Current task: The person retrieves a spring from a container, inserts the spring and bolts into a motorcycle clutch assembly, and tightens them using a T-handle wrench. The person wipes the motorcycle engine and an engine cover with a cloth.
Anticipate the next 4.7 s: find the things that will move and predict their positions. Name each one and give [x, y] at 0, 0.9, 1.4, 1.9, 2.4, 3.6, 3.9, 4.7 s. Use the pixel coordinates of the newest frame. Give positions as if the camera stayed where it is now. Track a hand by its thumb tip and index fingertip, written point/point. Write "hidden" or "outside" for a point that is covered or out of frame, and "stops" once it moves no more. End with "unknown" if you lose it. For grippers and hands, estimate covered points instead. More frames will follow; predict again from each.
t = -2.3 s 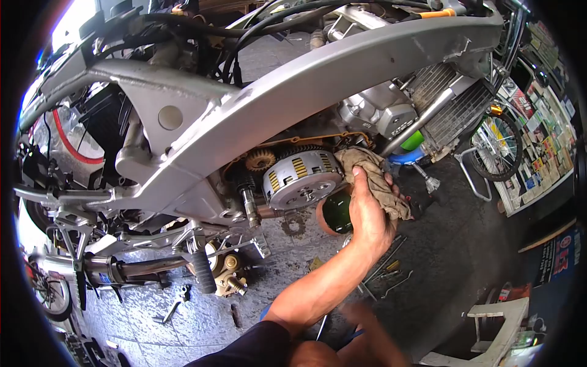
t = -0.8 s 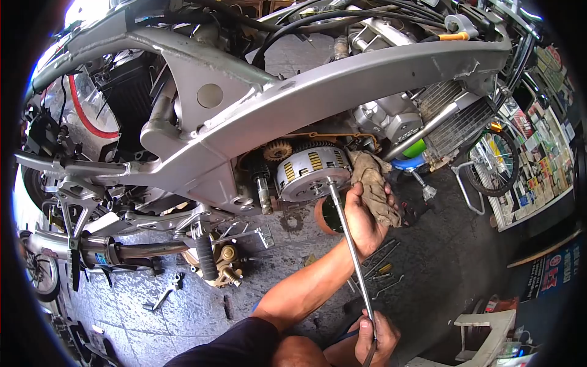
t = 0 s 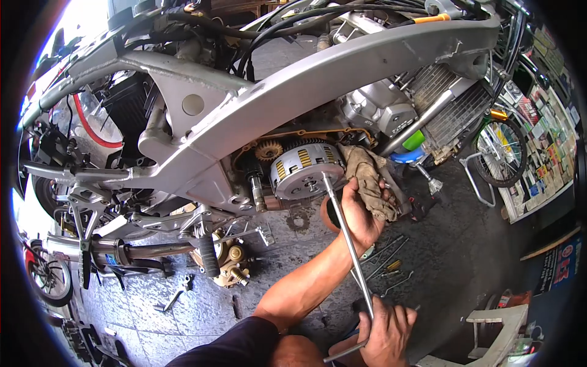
dirty beige cloth: [369, 182] [361, 190] [353, 187] stops
long T-handle wrench: [354, 261] [353, 263] [350, 260] [355, 244] [354, 244] [351, 280] [339, 267] [337, 257]
left hand: [354, 178]/[375, 177] [341, 196]/[368, 189] outside/[379, 345] [406, 362]/[416, 340] [405, 359]/[411, 337] [368, 291]/[355, 278] outside/[423, 354] [436, 366]/[440, 339]
right hand: [364, 316]/[378, 298] [358, 321]/[374, 311] [358, 326]/[369, 315] [382, 313]/[388, 300] [388, 305]/[392, 293] [363, 325]/[360, 321] [357, 328]/[354, 319] [365, 313]/[364, 304]

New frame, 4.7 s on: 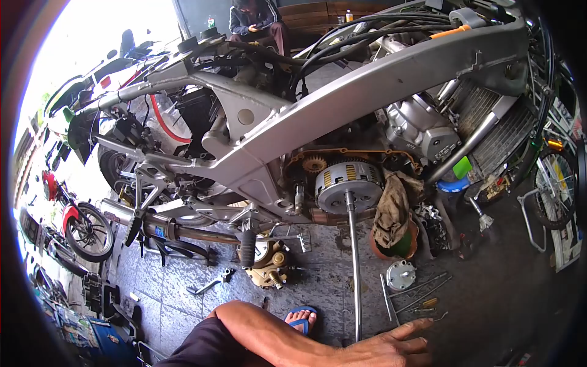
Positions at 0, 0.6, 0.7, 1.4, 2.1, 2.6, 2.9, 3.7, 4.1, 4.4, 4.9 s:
long T-handle wrench: [355, 268] [361, 258] [360, 252] [346, 280] [341, 276] [345, 277] [348, 276] [352, 286] [356, 278] [358, 274] [360, 273]
left hand: outside outside/[400, 330] [397, 337]/[387, 305] [310, 358]/[342, 334] outside outside outside [379, 294]/[367, 287] outside outside outside
right hand: [367, 332]/[372, 324] [361, 336]/[367, 330] [358, 339]/[362, 333] [326, 341]/[344, 334] [339, 335]/[349, 331] [352, 328]/[357, 324] [349, 332]/[351, 328] [346, 336]/[348, 337] [350, 332]/[352, 334] [355, 329]/[357, 330] [365, 324]/[365, 324]

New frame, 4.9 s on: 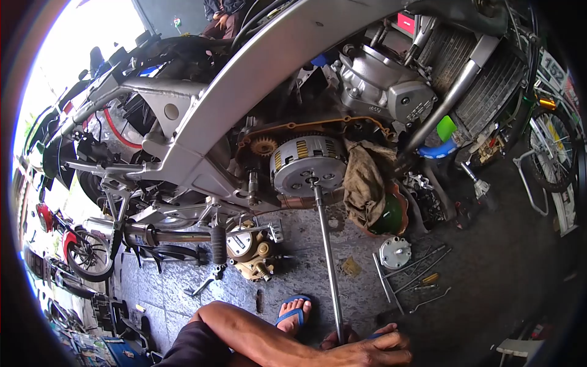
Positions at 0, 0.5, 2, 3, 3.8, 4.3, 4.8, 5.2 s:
dirty beige cloth: [364, 184] [364, 184] [296, 329] [364, 282] [327, 274] [346, 275] [367, 260] [382, 246]
long T-handle wrench: [330, 264] [317, 264] [417, 335] [454, 280] stops
left hand: outside outside [284, 299]/[292, 301] [356, 259]/[363, 261] [318, 268]/[327, 269] [341, 259]/[344, 262] [367, 258]/[368, 250] [369, 244]/[373, 241]
right hand: [342, 321]/[344, 320] [333, 326]/[335, 323] outside [371, 300]/[378, 280] [331, 287]/[339, 263] [344, 278]/[346, 270] [375, 263]/[376, 261] [405, 243]/[400, 234]

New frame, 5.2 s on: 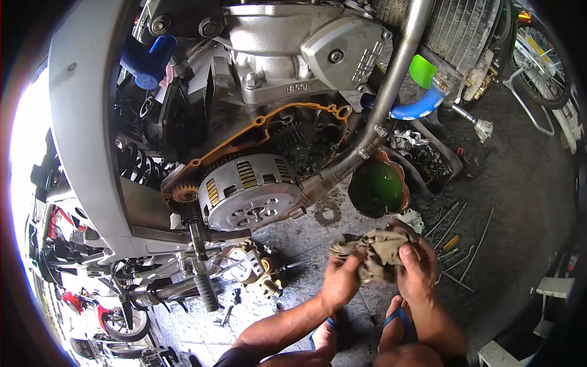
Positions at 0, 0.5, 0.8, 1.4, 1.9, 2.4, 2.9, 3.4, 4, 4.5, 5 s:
dirty beige cloth: [378, 251] [358, 148] [351, 124] [352, 124] [353, 131] [327, 124] [303, 145] [349, 141] [322, 204] [290, 230] [269, 230]
left hand: [363, 248]/[368, 242] [359, 181]/[384, 173] [347, 166]/[381, 154] [344, 169]/[383, 154] [350, 180]/[385, 164] [331, 186]/[375, 164] [315, 200]/[362, 169] [348, 182]/[378, 166] [323, 213]/[348, 200] [291, 239]/[319, 224] [268, 250]/[297, 232]
right hand: [404, 245]/[396, 232] [364, 155]/[366, 139] [354, 136]/[353, 119] [357, 129]/[358, 118] [359, 136]/[363, 130] [328, 134]/[330, 119] [308, 160]/[298, 142] [355, 144]/[357, 135] [326, 184]/[328, 178] [288, 218]/[295, 206] [262, 225]/[274, 203]

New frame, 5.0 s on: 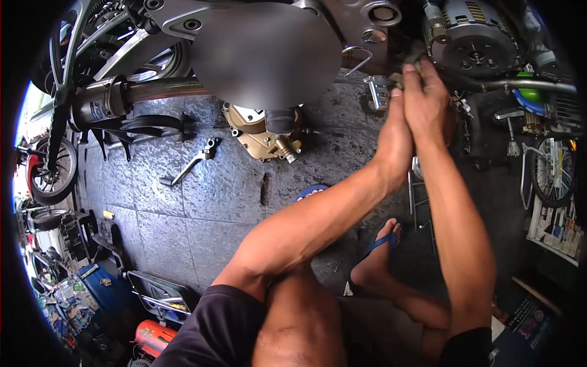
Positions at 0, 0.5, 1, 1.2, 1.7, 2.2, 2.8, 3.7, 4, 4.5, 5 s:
dirty beige cloth: [404, 73] [391, 65] [387, 46] [416, 75] hidden [480, 189] [445, 200] [529, 88] [526, 83] [434, 149] [391, 203]
left hand: [399, 91]/[426, 97] [393, 86]/[429, 86] [385, 74]/[430, 78] [397, 88]/[427, 89] [516, 61]/[522, 85] [458, 150]/[458, 155] [457, 191]/[455, 189] [463, 126]/[449, 130] [448, 123]/[438, 134] [433, 149]/[429, 148] [311, 172]/[308, 172]
right hand: [412, 64]/[422, 57] [402, 50]/[401, 47] [397, 31]/[401, 21] [447, 63]/[448, 46] unknown

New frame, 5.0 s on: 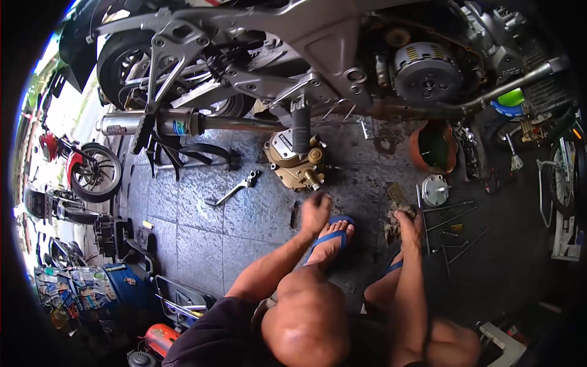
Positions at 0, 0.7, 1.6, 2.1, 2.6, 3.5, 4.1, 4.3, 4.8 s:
dirty beige cloth: [396, 220] [318, 197] [379, 235] [388, 244] [387, 252] [381, 251] [394, 222] [384, 218] [371, 188]
gold engine cover with gears: [296, 160] [305, 173] [336, 204] [347, 209] stops
left hand: [329, 195]/[328, 196] [282, 129]/[276, 129] [297, 178]/[307, 171] [309, 173]/[317, 173] [306, 175]/[315, 176] [304, 175]/[314, 176] [159, 330]/[205, 352] [149, 350]/outside [142, 256]/[171, 299]
right hand: [399, 210]/[400, 205] [319, 178]/[313, 191] [374, 242]/[381, 238] [384, 246]/[389, 239] [392, 250]/[398, 246] [383, 257]/[385, 253] [404, 222]/[408, 216] [384, 221]/[387, 214] [370, 183]/[374, 179]

